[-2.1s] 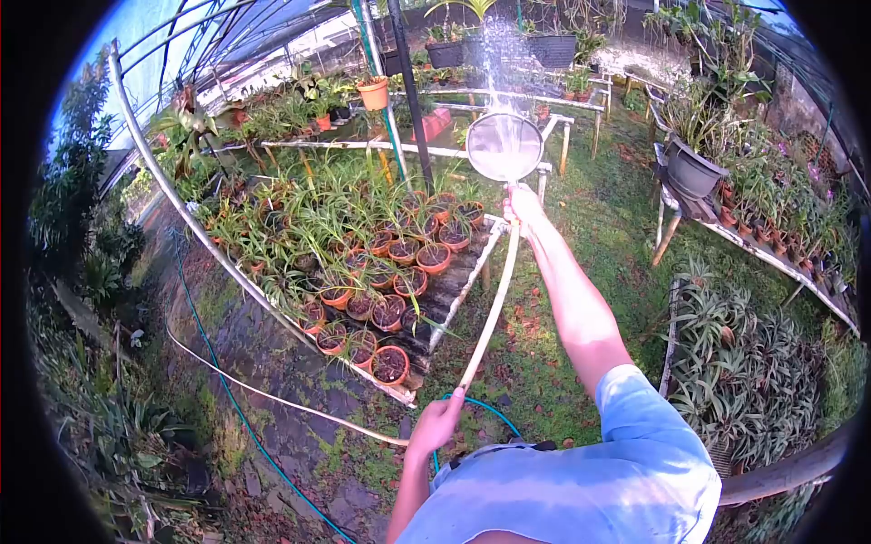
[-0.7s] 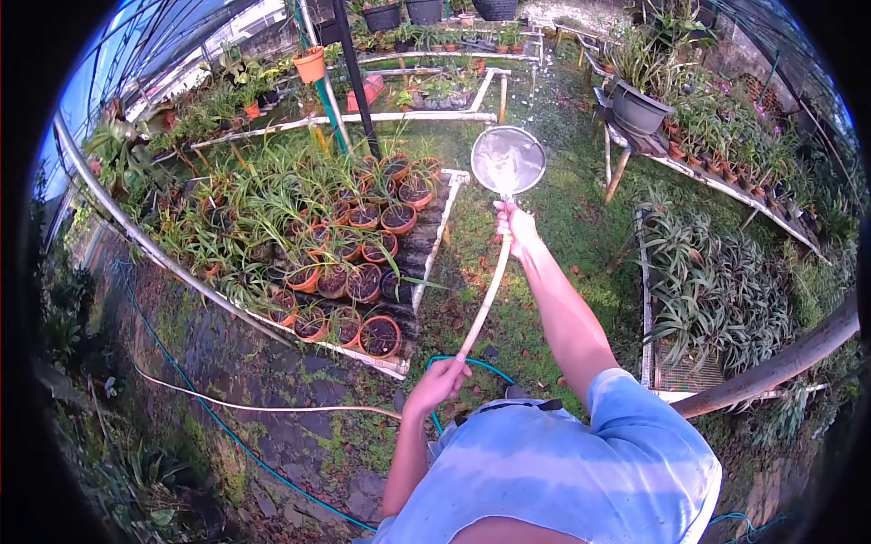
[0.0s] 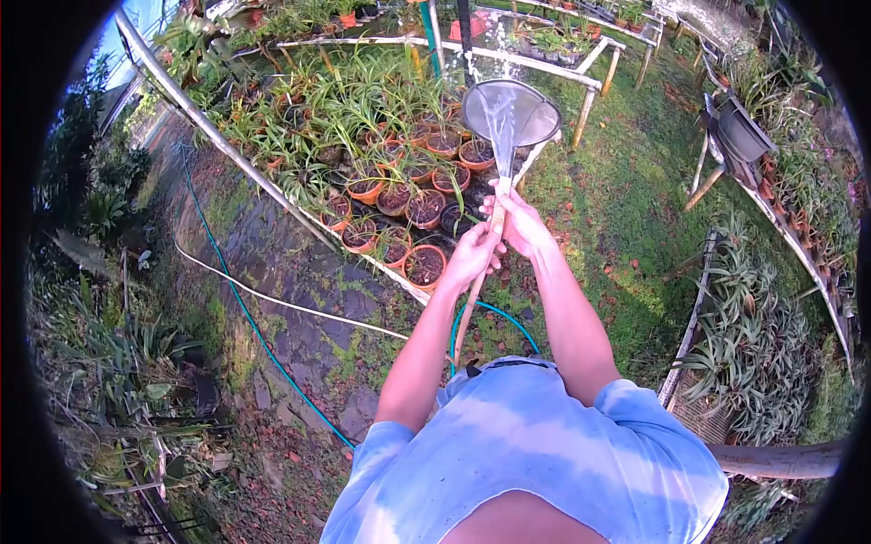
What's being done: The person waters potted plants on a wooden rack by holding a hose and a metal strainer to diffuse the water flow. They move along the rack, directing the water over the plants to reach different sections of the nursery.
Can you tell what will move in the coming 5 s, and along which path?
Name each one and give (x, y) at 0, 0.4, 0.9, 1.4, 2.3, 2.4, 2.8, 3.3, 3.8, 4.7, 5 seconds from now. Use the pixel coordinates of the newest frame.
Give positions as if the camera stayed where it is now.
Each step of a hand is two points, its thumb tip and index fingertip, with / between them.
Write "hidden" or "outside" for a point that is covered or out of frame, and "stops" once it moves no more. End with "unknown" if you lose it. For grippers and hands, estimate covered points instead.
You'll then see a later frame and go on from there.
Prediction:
round metal mesh strainer: (510, 113) (559, 116) (602, 97) (632, 106) (676, 84) (673, 84) (656, 79) (651, 52) (608, 57) (620, 43) (622, 45)
beige garden hose: (476, 288) (499, 279) (521, 260) (543, 248) (588, 214) (587, 216) (576, 221) (596, 189) (556, 219) stops
left hand: (500, 228)/(503, 236) (531, 232)/(537, 227) (556, 216)/(564, 210) (582, 208)/(589, 209) (637, 159)/(640, 174) (632, 162)/(636, 177) (623, 164)/(625, 177) (562, 232)/(554, 249) (494, 296)/(483, 320) stops
right hand: (502, 191)/(493, 184) (540, 193)/(529, 180) (582, 175)/(573, 162) (604, 172)/(597, 161) (654, 127)/(647, 131) (651, 129)/(643, 131) (638, 128)/(628, 127) (642, 99)/(634, 98) (604, 103)/(596, 103) (614, 90)/(605, 90) (616, 92)/(608, 92)

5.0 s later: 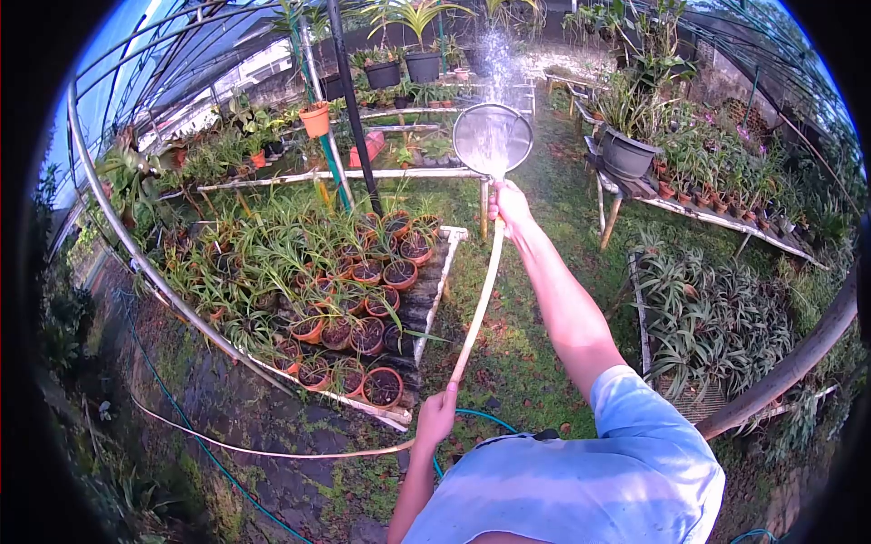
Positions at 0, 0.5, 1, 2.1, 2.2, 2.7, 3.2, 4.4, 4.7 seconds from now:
round metal mesh strainer: (493, 139) (495, 138) (489, 144) (477, 193) (486, 193) (459, 200) (480, 192) (479, 175) (480, 180)
beige garden hose: (482, 305) (484, 303) (475, 308) (494, 287) (494, 286) (489, 295) (476, 296) (489, 259) (486, 266)
left hand: (451, 386)/(449, 412) (453, 385)/(449, 410) (443, 384)/(442, 410) (481, 342)/(479, 372) (483, 337)/(482, 367) (477, 355)/(477, 384) (462, 351)/(460, 382) (475, 305)/(474, 335) (468, 318)/(467, 347)
right hand: (497, 181)/(491, 184) (498, 181)/(493, 183) (495, 182)/(489, 186) (484, 219)/(485, 221) (487, 221)/(488, 222) (471, 226)/(470, 227) (479, 218)/(478, 219) (485, 197)/(483, 199) (485, 204)/(483, 204)

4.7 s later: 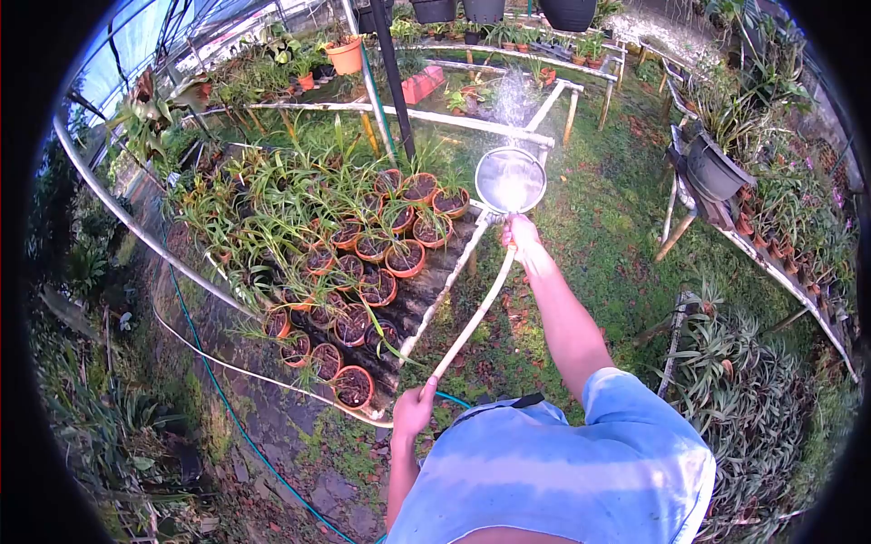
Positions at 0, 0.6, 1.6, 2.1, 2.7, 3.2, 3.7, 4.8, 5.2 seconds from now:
round metal mesh strainer: (510, 181) (472, 225) (452, 330) (406, 377) (345, 465) (388, 444) (362, 471) outside (397, 529)
beige garden hose: (480, 313) (436, 374) (441, 467) (417, 509) outside outside outside outside outside
left hand: (433, 380)/(427, 407) (389, 436)/(388, 456) (401, 522)/(400, 534) outside outside outside outside outside outside
right hand: (509, 216)/(507, 216) (474, 261)/(471, 265) (460, 365)/(460, 365) (426, 410)/(424, 411) (365, 491)/(364, 492) (415, 468)/(414, 470) (387, 481)/(387, 486) outside (420, 541)/(421, 543)

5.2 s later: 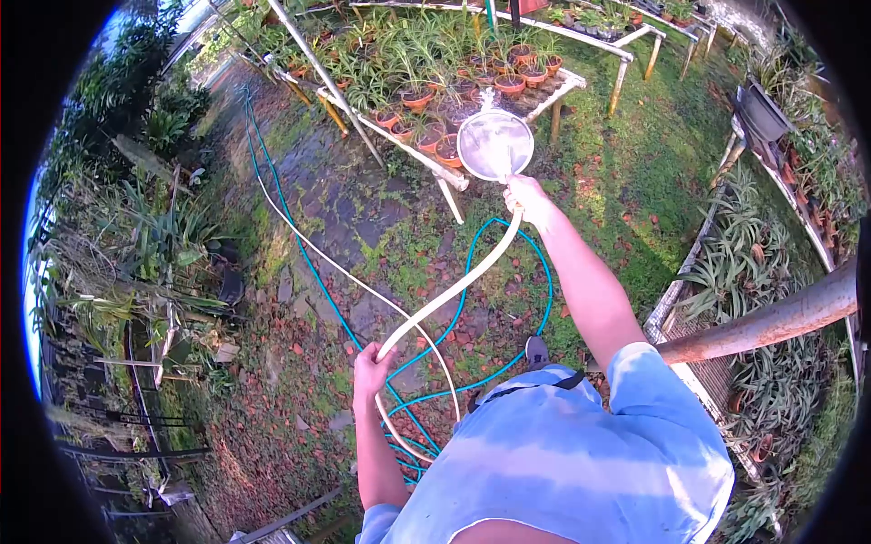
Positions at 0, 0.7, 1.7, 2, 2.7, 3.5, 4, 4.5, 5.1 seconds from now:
round metal mesh strainer: (494, 146) (470, 130) (526, 100) (544, 87) (596, 48) (597, 22) (614, 16) (623, 22) (593, 13)
beige garden hose: (457, 287) (461, 257) (479, 186) (510, 166) (579, 110) (600, 71) (618, 61) (632, 64) (611, 60)
left hand: (396, 349)/(389, 355) (422, 311)/(411, 322) (419, 209)/(406, 225) (459, 182)/(456, 202) (545, 126)/(539, 140) (581, 83)/(577, 96) (604, 70)/(604, 80) (622, 71)/(619, 80) (600, 73)/(599, 83)
right hand: (506, 176)/(505, 182) (480, 164)/(477, 169) (525, 130)/(521, 132) (547, 113)/(544, 114) (601, 72)/(596, 74) (606, 41)/(603, 42) (623, 33)/(619, 35) (631, 38)/(628, 40) (604, 30)/(601, 32)

